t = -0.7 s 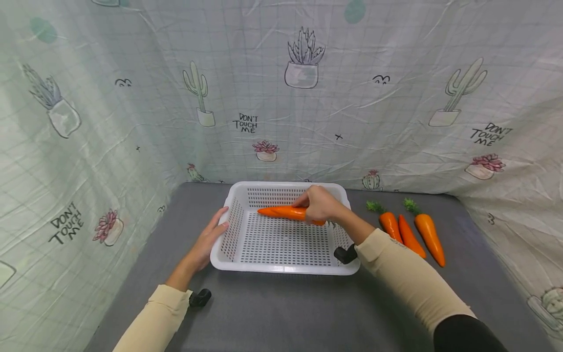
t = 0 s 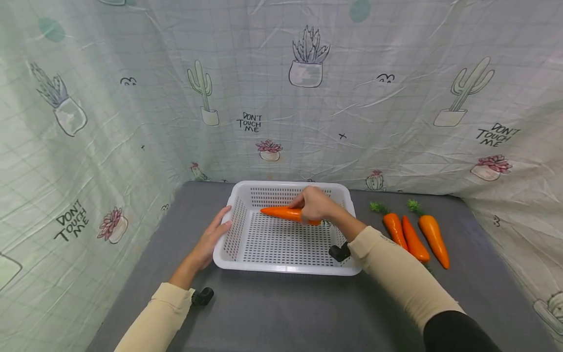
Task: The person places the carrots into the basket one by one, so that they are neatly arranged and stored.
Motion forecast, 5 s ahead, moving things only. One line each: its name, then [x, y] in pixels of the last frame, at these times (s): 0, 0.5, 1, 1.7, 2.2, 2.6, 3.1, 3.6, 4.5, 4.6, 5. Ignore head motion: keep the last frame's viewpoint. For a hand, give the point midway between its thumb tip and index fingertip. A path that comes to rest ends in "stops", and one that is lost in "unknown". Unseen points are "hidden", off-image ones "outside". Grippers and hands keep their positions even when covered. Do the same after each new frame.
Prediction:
orange toy carrot: [295, 215] [292, 214] [288, 214] [284, 216] [281, 217] [280, 217] [280, 218] [285, 222] stops
right hand: [294, 217] [292, 217] [288, 216] [284, 216] [282, 218] [280, 218] [280, 219] [281, 218] [299, 202] [303, 201] [327, 195]

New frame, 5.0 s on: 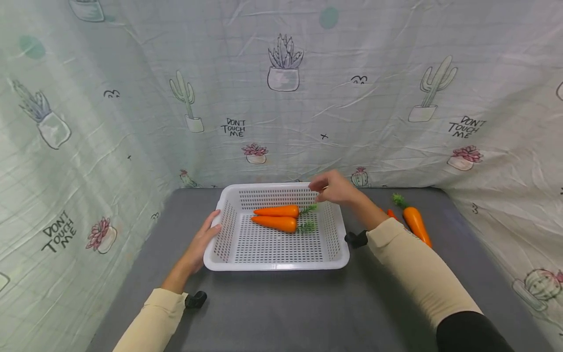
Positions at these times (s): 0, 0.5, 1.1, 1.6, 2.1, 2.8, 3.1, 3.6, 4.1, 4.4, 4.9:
orange toy carrot: [378, 227] [378, 227] [378, 227] [381, 228] [378, 226] [378, 220] [378, 217] [379, 210] [375, 206] [372, 204] [366, 201]
right hand: [311, 193] [341, 194] [373, 210] [374, 216] [372, 215] [371, 210] [370, 207] [372, 201] [367, 197] [363, 196] [356, 194]

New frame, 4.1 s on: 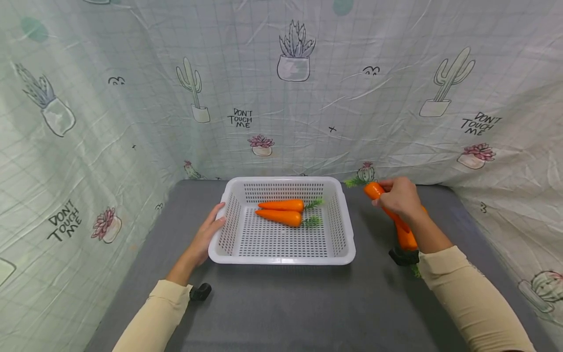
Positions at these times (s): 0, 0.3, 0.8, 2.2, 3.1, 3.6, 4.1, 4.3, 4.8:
orange toy carrot: [385, 203] [382, 201] [376, 198] [353, 197] [333, 196] [322, 195] [312, 195] [308, 195] [299, 196]
right hand: [375, 193] [371, 192] [364, 190] [339, 190] [320, 192] [309, 194] [300, 195] [296, 195] [287, 197]

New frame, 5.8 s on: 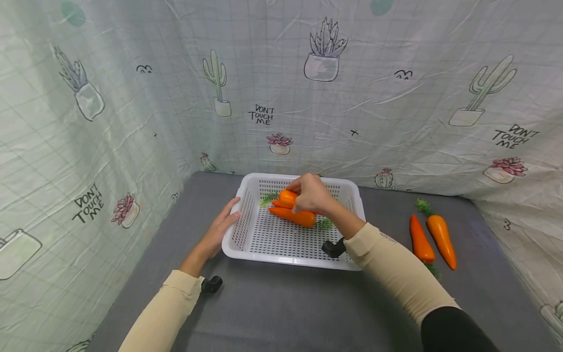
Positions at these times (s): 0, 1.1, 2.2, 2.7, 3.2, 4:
orange toy carrot: [303, 203] [292, 214] [292, 218] [292, 219] [293, 218] [294, 227]
right hand: [288, 203] [278, 211] [278, 216] [279, 217] [280, 217] [286, 214]

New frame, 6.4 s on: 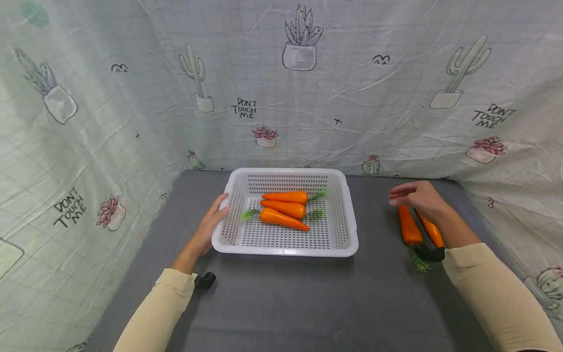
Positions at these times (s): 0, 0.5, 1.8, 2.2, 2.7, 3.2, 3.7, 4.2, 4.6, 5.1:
orange toy carrot: [409, 226] [409, 226] [402, 225] [398, 220] [395, 215] [391, 210] [383, 206] [373, 206] [362, 205] [349, 203]
right hand: [388, 197] [403, 209] [400, 224] [396, 219] [391, 215] [387, 209] [379, 205] [368, 205] [359, 204] [346, 203]

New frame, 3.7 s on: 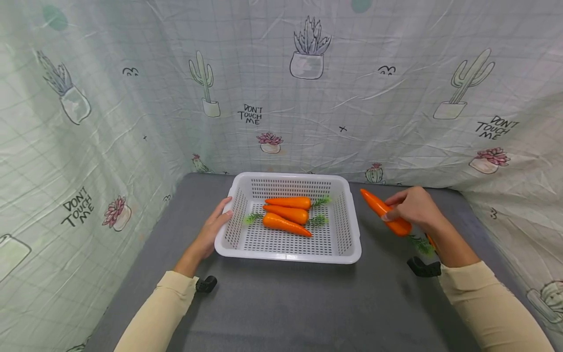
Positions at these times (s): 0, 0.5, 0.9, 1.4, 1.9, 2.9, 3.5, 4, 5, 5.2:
orange toy carrot: [386, 213] [377, 213] [366, 212] [353, 210] [339, 211] [306, 216] [294, 221] [290, 223] [287, 231] [288, 232]
right hand: [382, 213] [372, 212] [362, 211] [350, 209] [336, 210] [305, 215] [294, 221] [288, 223] [282, 232] [284, 234]

